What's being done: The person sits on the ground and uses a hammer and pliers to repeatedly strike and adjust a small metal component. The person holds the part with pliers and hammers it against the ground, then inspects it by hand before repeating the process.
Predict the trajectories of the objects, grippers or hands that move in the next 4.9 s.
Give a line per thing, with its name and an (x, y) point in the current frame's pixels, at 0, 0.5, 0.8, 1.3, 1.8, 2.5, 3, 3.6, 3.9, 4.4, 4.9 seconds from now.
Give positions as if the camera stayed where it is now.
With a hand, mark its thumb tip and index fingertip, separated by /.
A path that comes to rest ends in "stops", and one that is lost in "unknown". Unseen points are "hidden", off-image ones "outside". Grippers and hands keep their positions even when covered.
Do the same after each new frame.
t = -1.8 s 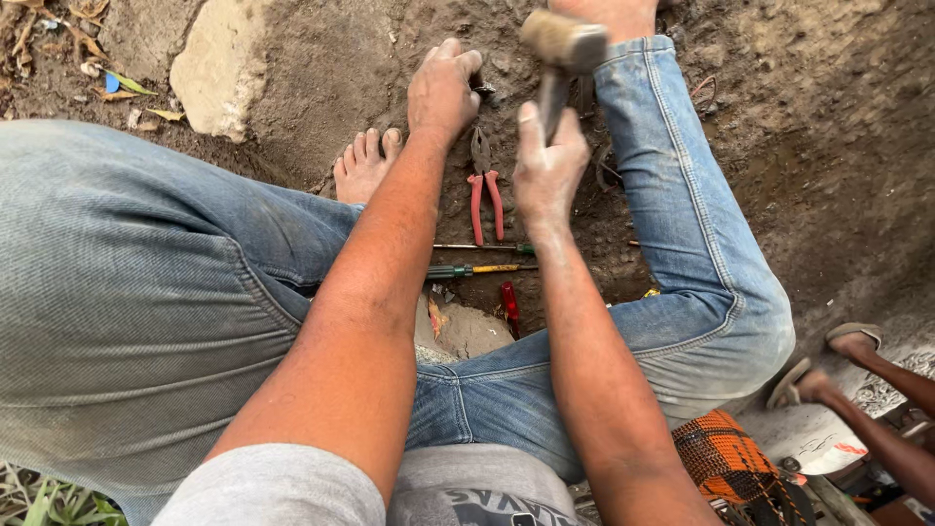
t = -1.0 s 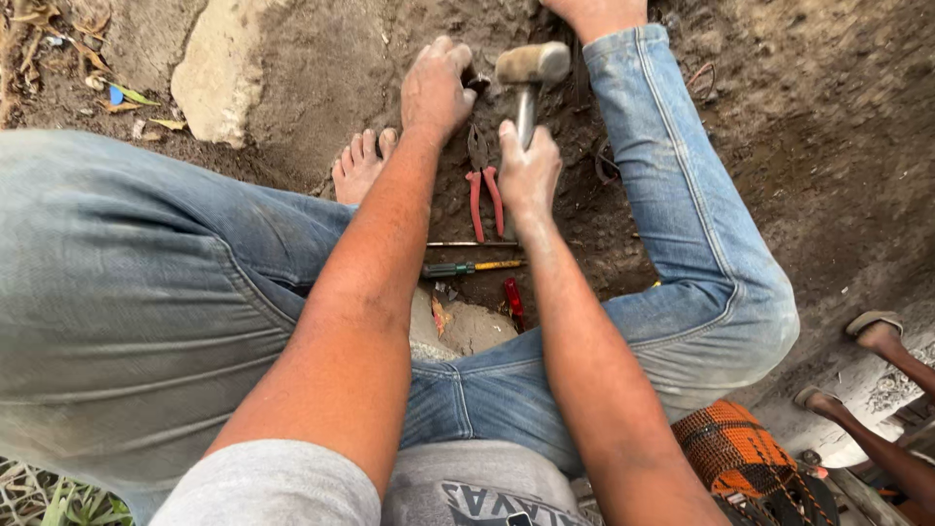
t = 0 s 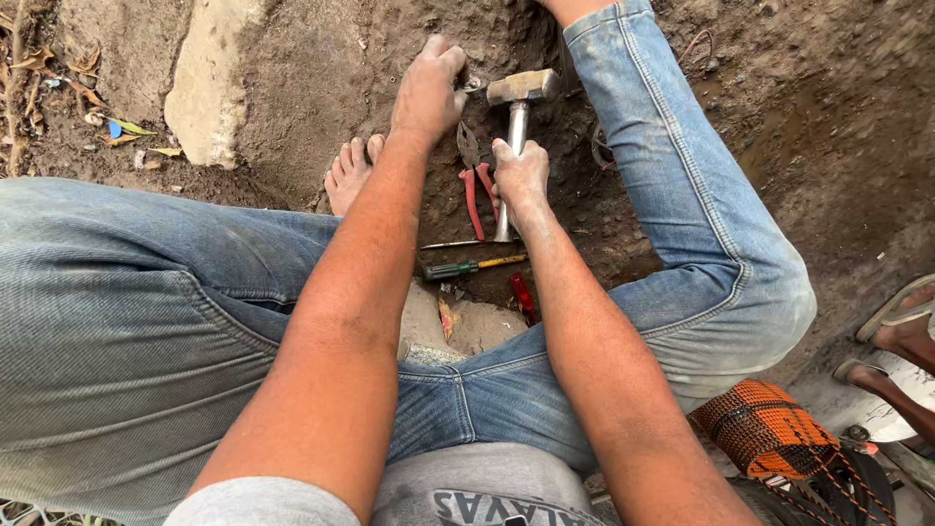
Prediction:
steel-handled hammer: (517, 126) (516, 125) (517, 121) (484, 115) (496, 109) (503, 80) (488, 93) (488, 104) (488, 103) (482, 115) (493, 111)
right hand: (495, 138)/(503, 154) (495, 142)/(504, 153) (497, 133)/(500, 137) (472, 132)/(484, 144) (480, 117)/(489, 135) (487, 108)/(490, 117) (480, 109)/(485, 118) (482, 114)/(483, 136) (484, 114)/(494, 112) (482, 116)/(496, 124) (483, 120)/(489, 143)

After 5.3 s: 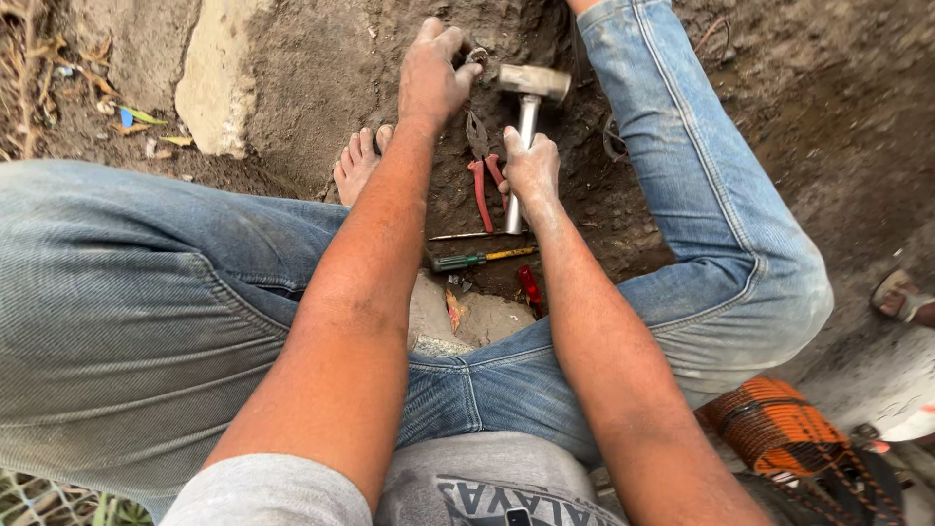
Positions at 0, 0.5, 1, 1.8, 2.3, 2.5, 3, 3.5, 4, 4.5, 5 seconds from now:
steel-handled hammer: (527, 120) (535, 147) stops
small round metal component: (476, 58) outside outside (562, 33) (558, 38) (565, 46) (595, 50) (600, 42) (608, 28) stops
left hand: (481, 62)/(469, 40) outside outside outside outside/(584, 5) outside/(586, 24) outside/(610, 40) outside/(602, 17) outside outside outside
right hand: (506, 128)/(511, 150) (463, 171)/(496, 139) (469, 139)/(490, 123) (623, 13)/(585, 15) (602, 52)/(587, 30) (604, 68)/(593, 66) (648, 61)/(635, 63) (639, 58)/(635, 53) (616, 69)/(639, 56) (598, 69)/(632, 62) (607, 66)/(636, 55)

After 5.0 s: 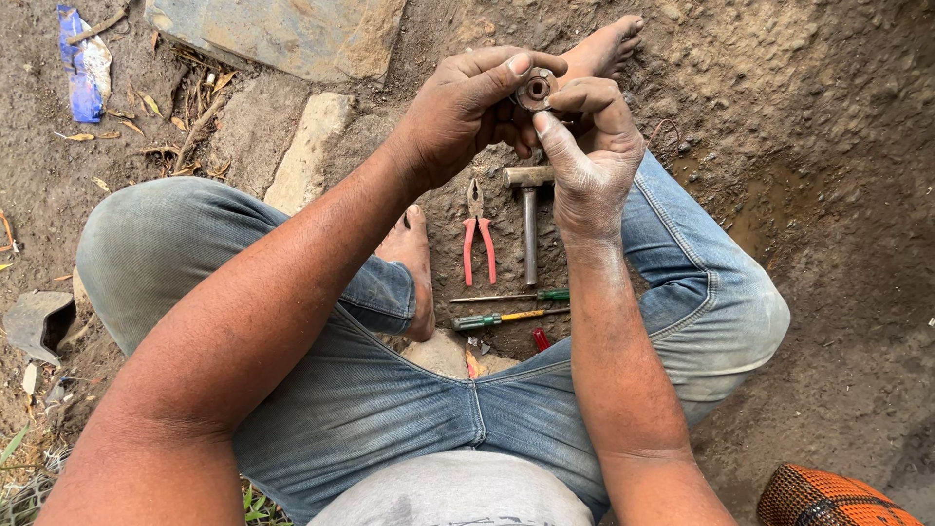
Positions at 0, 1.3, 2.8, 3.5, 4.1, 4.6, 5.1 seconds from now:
small round metal component: (536, 91) (553, 97) (499, 114) (471, 146) (455, 163) (458, 165) (462, 168)
left hand: (517, 59)/(556, 69) (506, 56)/(535, 125) (496, 120)/(482, 119) (441, 168)/(433, 166) (457, 170)/(447, 161) (505, 152)/(512, 135) (485, 140)/(480, 136)
right hand: (542, 117)/(558, 108) (579, 96)/(576, 88) (574, 126)/(571, 131) (538, 189)/(556, 169) (541, 170)/(548, 153) (519, 114)/(532, 123) (514, 196)/(540, 190)

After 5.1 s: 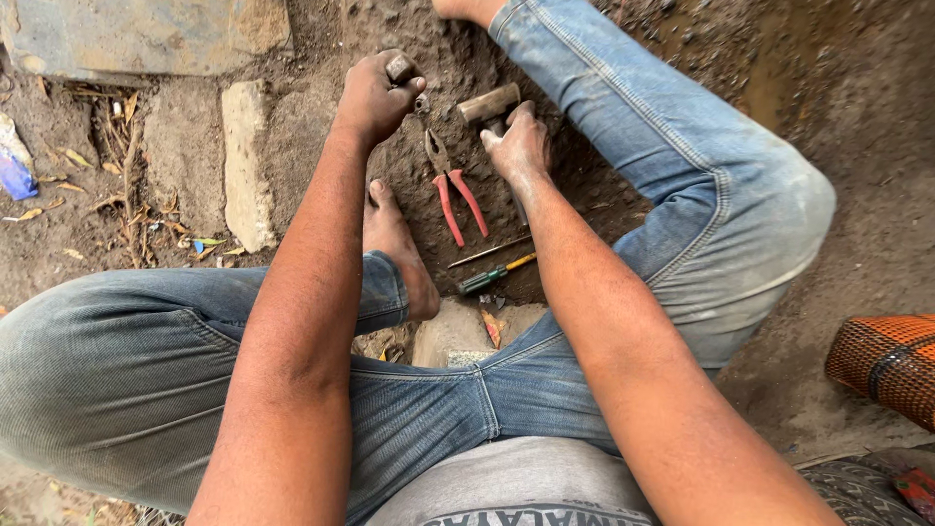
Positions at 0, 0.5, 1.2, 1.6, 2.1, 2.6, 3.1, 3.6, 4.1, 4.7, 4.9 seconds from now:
steel-handled hammer: (498, 131) (495, 131) (611, 144) (664, 36) (527, 127) (540, 98) (532, 87) (522, 85) (513, 88) (477, 126) (501, 99)
small round metal component: (421, 104) (421, 104) (421, 104) (421, 104) (421, 104) (421, 104) (423, 93) (426, 82) (451, 82) (443, 108) (442, 102)
flat pointed metal file: (397, 69) (413, 94) (445, 94) (461, 109) (463, 158) (459, 138) (455, 115) hidden hidden (438, 126) (438, 122)
left hand: (425, 76)/(419, 73) (430, 104)/(435, 96) (427, 107)/(444, 99) (442, 117)/(452, 104) (453, 132)/(446, 136) (468, 135)/(469, 122) (423, 109)/(429, 92) (456, 90)/(446, 61) (451, 95)/(450, 74) (440, 120)/(445, 115) (441, 120)/(445, 113)
right hand: (481, 130)/(509, 112) (492, 153)/(513, 123) (504, 106)/(512, 105) (572, 78)/(581, 105) (484, 148)/(498, 160) (495, 106)/(506, 124) (486, 101)/(503, 118) (480, 107)/(496, 123) (474, 111)/(492, 126) (459, 151)/(475, 156) (471, 138)/(490, 149)

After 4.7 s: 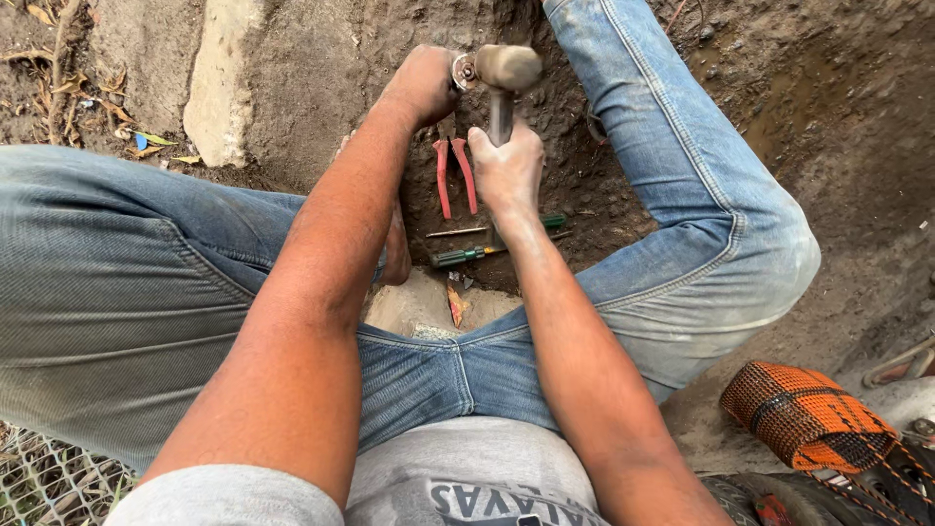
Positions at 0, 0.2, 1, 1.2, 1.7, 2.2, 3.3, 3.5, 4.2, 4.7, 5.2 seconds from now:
steel-handled hammer: (503, 102) (536, 82) (499, 118) (540, 84) (543, 68) (543, 71) (551, 106) (523, 109) (513, 126) (502, 187) (502, 187)
small round metal component: (465, 70) (465, 64) (444, 36) (468, 52) (481, 56) (487, 54) (504, 46) (500, 46) (490, 35) (549, 86) (541, 81)
flat pointed metal file: (453, 88) (454, 83) hidden hidden hidden hidden (476, 61) (474, 60) (464, 56) (465, 88) (466, 132)
left hand: (458, 82)/(464, 79) (459, 82)/(465, 77) (462, 68)/(460, 53) (466, 71)/(464, 62) (451, 68)/(463, 63) (454, 65)/(466, 60) (459, 60)/(465, 57) (455, 60)/(462, 59) (460, 65)/(464, 62) (473, 89)/(473, 86) (434, 125)/(406, 136)
right hand: (478, 123)/(492, 133) (497, 113)/(511, 130) (469, 134)/(484, 149) (498, 107)/(512, 117) (506, 94)/(515, 99) (503, 92)/(521, 78) (517, 133)/(519, 148) (500, 131)/(510, 149) (502, 152)/(516, 151) (515, 75)/(528, 81) (498, 60)/(484, 103)

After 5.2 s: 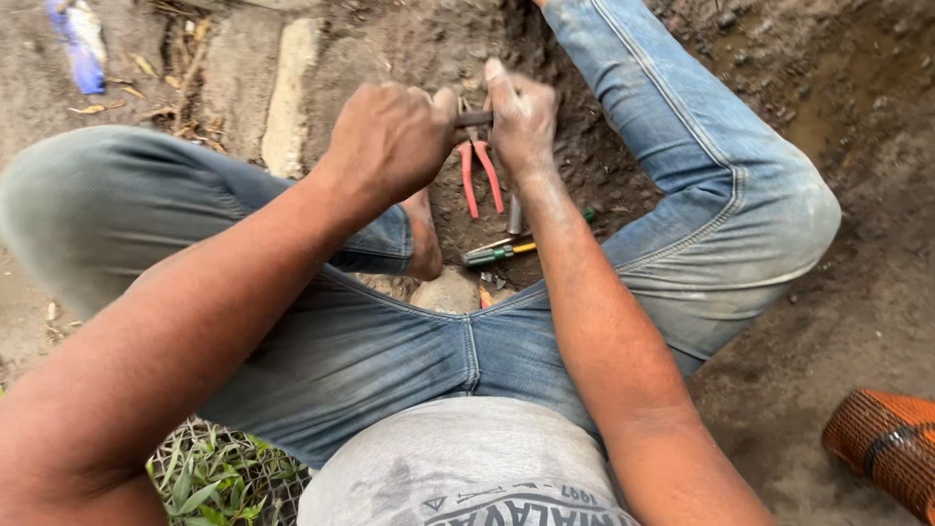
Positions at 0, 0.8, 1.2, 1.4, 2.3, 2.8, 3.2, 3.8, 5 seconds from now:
small round metal component: (538, 68) (505, 51) (488, 53) (480, 54) (478, 56) (480, 46) (483, 48) (482, 51) (473, 46)
flat pointed metal file: (470, 118) (451, 141) (467, 144) (467, 127) (430, 142) stops
left hand: (441, 113)/(420, 126) (419, 149)/(423, 147) (441, 154)/(446, 147) (452, 121)/(462, 101) (464, 61)/(472, 44) (454, 52)/(467, 43) (473, 50)/(471, 46) (470, 43)/(474, 42) (460, 50)/(474, 33)
right hand: (501, 57)/(495, 100) (517, 74)/(507, 4) (496, 78)/(494, 4) (490, 80)/(492, 6) (470, 81)/(481, 17) (475, 73)/(487, 16) (491, 67)/(497, 21) (497, 59)/(506, 18) (469, 73)/(490, 13)

